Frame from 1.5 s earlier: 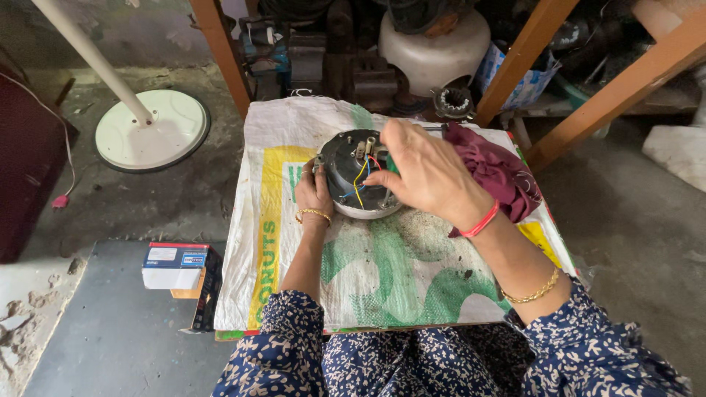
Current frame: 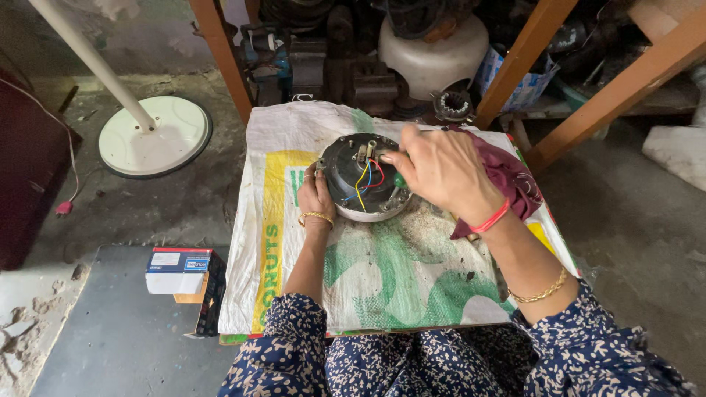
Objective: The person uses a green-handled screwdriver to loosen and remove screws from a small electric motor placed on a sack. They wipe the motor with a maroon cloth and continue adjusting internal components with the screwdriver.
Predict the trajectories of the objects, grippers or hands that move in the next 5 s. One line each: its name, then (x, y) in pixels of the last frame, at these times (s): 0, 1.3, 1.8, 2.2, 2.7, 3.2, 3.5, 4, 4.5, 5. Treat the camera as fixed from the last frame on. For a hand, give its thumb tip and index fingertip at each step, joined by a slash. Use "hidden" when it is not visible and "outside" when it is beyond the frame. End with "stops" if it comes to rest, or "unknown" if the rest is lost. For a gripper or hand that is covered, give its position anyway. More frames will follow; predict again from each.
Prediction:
green-handled screwdriver: (398, 183) (409, 184) (430, 223) (407, 231) stops
right hand: (390, 159)/(413, 151) (413, 184)/(406, 156) (443, 211)/(443, 203) (399, 193)/(414, 193) (395, 191)/(406, 194) (394, 193)/(406, 191) (403, 192)/(403, 190) (398, 191)/(404, 191) stops

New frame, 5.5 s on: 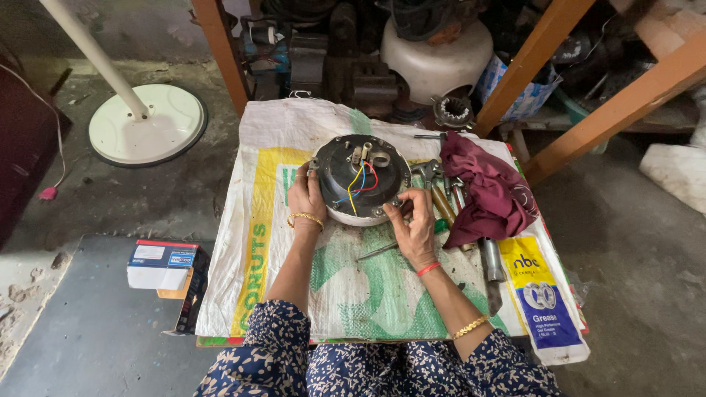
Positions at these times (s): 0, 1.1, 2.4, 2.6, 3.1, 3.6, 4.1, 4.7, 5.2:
left hand: (311, 173)/(308, 162) (307, 169)/(308, 153) (312, 172)/(311, 155) (312, 172)/(311, 155) (318, 169)/(312, 154) (350, 164)/(361, 139) (337, 162)/(354, 149) (339, 165)/(351, 152) (327, 169)/(334, 153)

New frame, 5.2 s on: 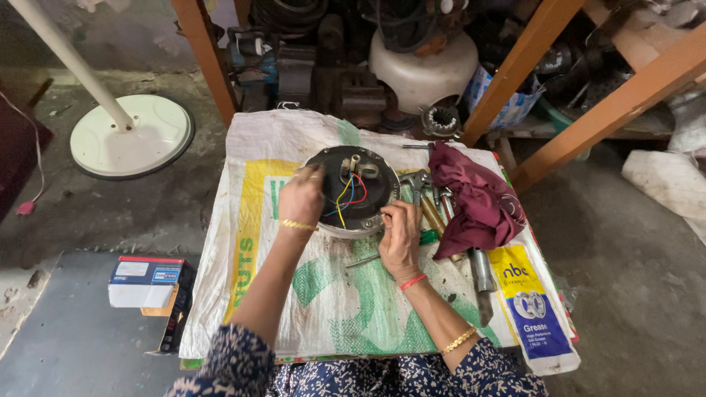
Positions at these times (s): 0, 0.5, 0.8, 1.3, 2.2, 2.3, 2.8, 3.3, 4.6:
left hand: (313, 182)/(320, 166) (349, 250)/(352, 242) (339, 238)/(367, 239) stops
right hand: (386, 216)/(386, 209) (384, 212)/(388, 210) (390, 213)/(389, 211) (362, 226)/(375, 218) (359, 224)/(374, 222) (363, 224)/(374, 223) (363, 223)/(373, 223) (357, 225)/(372, 222) (367, 224)/(368, 221)

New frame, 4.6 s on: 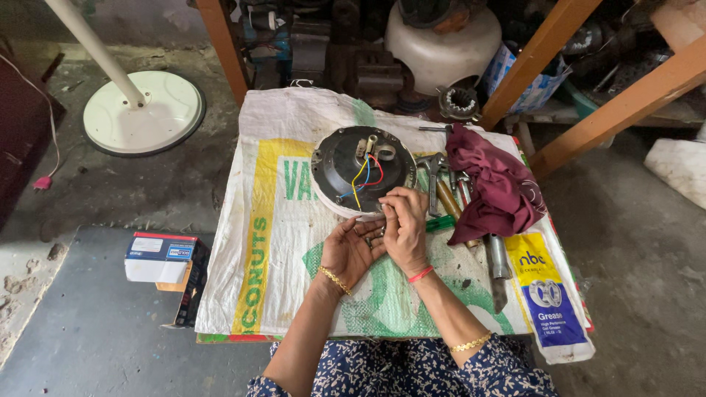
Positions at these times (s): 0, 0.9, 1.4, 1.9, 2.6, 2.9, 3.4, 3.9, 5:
right hand: (384, 206)/(384, 203) (372, 207)/(392, 205) (371, 209)/(390, 203) (374, 208)/(388, 195) (369, 209)/(389, 203) (382, 204)/(381, 199) (378, 204)/(384, 204) (387, 203)/(386, 192) (410, 197)/(410, 191)

